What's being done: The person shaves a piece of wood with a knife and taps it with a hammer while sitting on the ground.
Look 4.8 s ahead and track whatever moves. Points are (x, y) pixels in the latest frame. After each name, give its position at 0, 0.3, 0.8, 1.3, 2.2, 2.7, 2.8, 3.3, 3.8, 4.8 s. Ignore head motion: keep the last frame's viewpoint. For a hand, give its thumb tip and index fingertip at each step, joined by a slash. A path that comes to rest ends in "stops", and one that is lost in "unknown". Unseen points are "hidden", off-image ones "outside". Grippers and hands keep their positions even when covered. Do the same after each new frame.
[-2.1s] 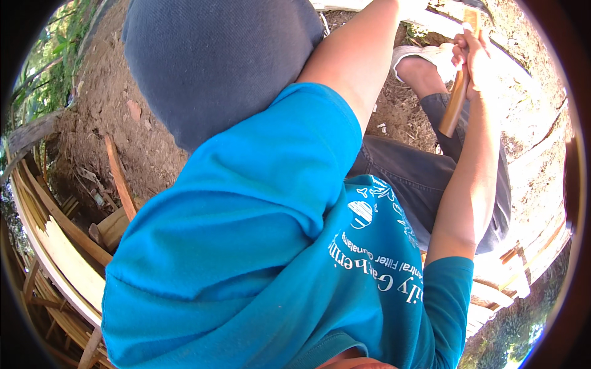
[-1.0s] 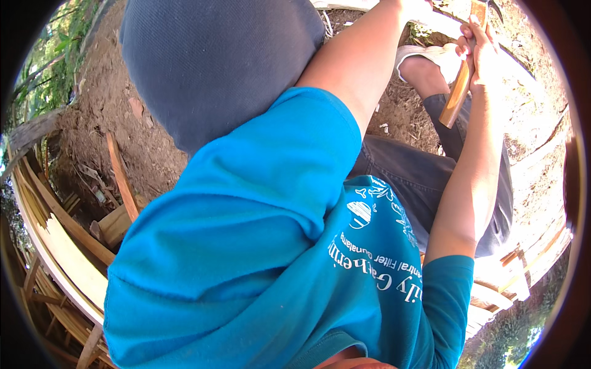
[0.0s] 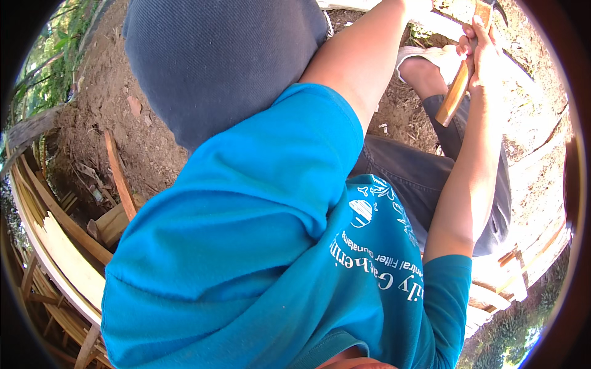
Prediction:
left hand: outside outside outside outside outside outside/(421, 0) (426, 4)/outside (441, 15)/(439, 10) outside outside
right hand: (474, 17)/(473, 26) (477, 19)/(476, 26) (465, 18)/(464, 23) (465, 17)/(465, 23) (467, 20)/(467, 24) (464, 22)/(463, 27) (469, 26)/(469, 32) (476, 30)/(477, 40) (472, 26)/(473, 34) (476, 26)/(476, 33)

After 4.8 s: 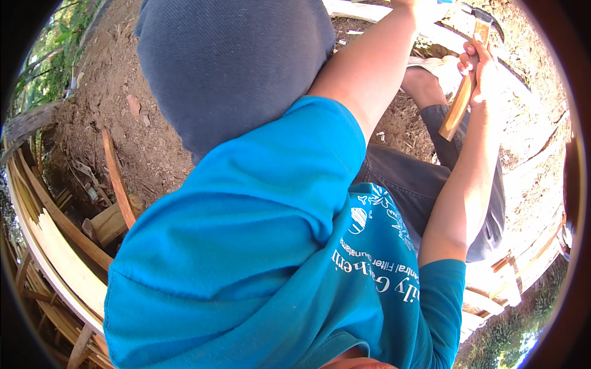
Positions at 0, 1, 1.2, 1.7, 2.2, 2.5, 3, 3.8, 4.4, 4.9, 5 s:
claw hammer with wooden handle: (471, 76) (473, 63) (471, 65) (472, 65) (473, 67) (474, 67) (472, 65) (470, 69) (468, 67) stops
blue-handled chisel knife: (443, 2) outside outside outside outside outside outside (436, 1) (431, 2) (431, 2) outside
left hand: outside outside outside outside outside (440, 2)/(432, 3) outside/(435, 1) outside/(434, 2) (425, 4)/(426, 6) (428, 1)/(428, 5) outside
right hand: (474, 36)/(474, 43) (473, 22)/(473, 29) (471, 24)/(472, 31) (477, 28)/(477, 35) (467, 28)/(470, 35) (472, 28)/(475, 37) (470, 27)/(473, 33) (473, 29)/(474, 37) (462, 26)/(465, 33) (466, 28)/(467, 34) (468, 27)/(468, 33)

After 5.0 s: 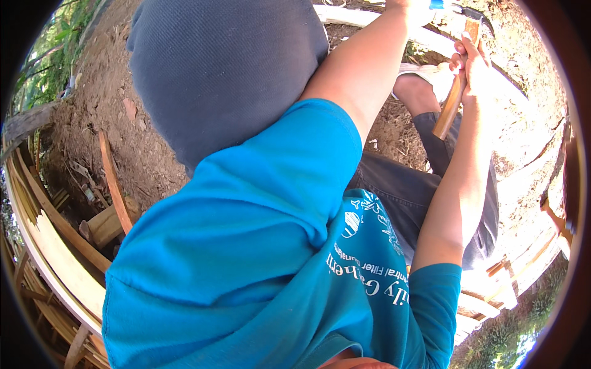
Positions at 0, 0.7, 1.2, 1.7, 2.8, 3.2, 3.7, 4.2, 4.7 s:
blue-handled chisel knife: (434, 4) (437, 5) (409, 5) (431, 6) (429, 6) (428, 9) (421, 6) stops
left hand: outside/(437, 6) outside/(436, 6) outside/(412, 7) (424, 2)/(426, 10) outside outside/(428, 9) (418, 1)/(421, 7) (418, 2)/(417, 5) (417, 1)/(416, 4)
right hand: (464, 34)/(464, 40) (467, 38)/(469, 43) (456, 26)/(460, 33) (468, 38)/(470, 45) (463, 35)/(465, 41) (461, 35)/(463, 43) (455, 32)/(456, 39) stops

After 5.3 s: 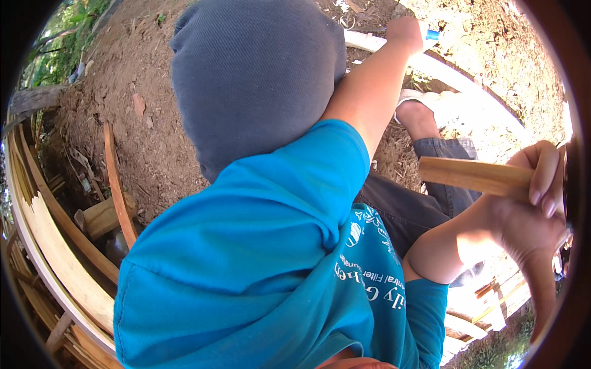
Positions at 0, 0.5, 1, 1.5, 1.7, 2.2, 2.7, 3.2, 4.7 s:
claw hammer with wooden handle: (522, 183) (502, 259) (548, 179) (484, 109) (472, 106) (466, 99) (451, 101) (448, 98) (477, 110)
left hand: (418, 36)/(417, 34) (421, 44)/(418, 38) (424, 43)/(419, 38) (423, 43)/(418, 37) (427, 44)/(421, 40) (425, 41)/(418, 36) (426, 20)/(434, 29) (423, 25)/(427, 34) (435, 24)/(440, 35)

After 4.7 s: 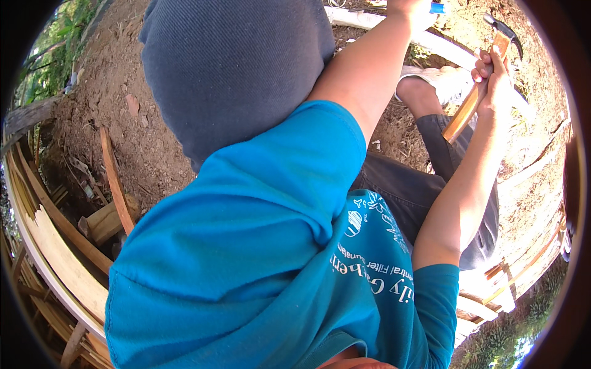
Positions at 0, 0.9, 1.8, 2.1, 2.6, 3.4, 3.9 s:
claw hammer with wooden handle: (480, 85) (456, 80) (456, 78) (456, 79) (453, 79) (469, 62) (545, 172)
blue-handled chisel knife: (434, 8) (427, 13) (431, 10) (432, 14) (425, 14) outside outside
left hand: outside/(436, 10) (422, 11)/(422, 17) (424, 1)/(427, 8) (424, 1)/(431, 11) (422, 5)/(423, 14) outside outside
right hand: (491, 48)/(491, 52) (461, 43)/(461, 47) (463, 38)/(464, 46) (462, 39)/(463, 46) (453, 39)/(456, 47) (470, 20)/(468, 19) unknown

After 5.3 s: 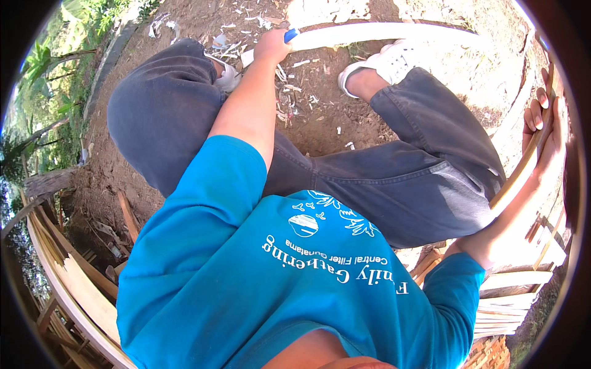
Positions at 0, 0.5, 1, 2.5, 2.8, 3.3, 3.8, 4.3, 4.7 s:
claw hammer with wooden handle: (540, 134) (537, 137) (532, 141) (454, 54) (449, 35) (447, 41) outside outside (327, 10)
blue-handled chisel knife: (288, 37) (319, 10) (345, 22) outside (150, 20) (184, 5) (198, 19) (176, 31) outside
long pale piece of wood: (365, 31) (358, 28) (381, 27) outside outside outside outside outside (314, 9)
left hand: (290, 44)/(287, 35) (329, 13)/(321, 7) (372, 21)/(369, 24) outside outside outside (222, 10)/outside outside outside

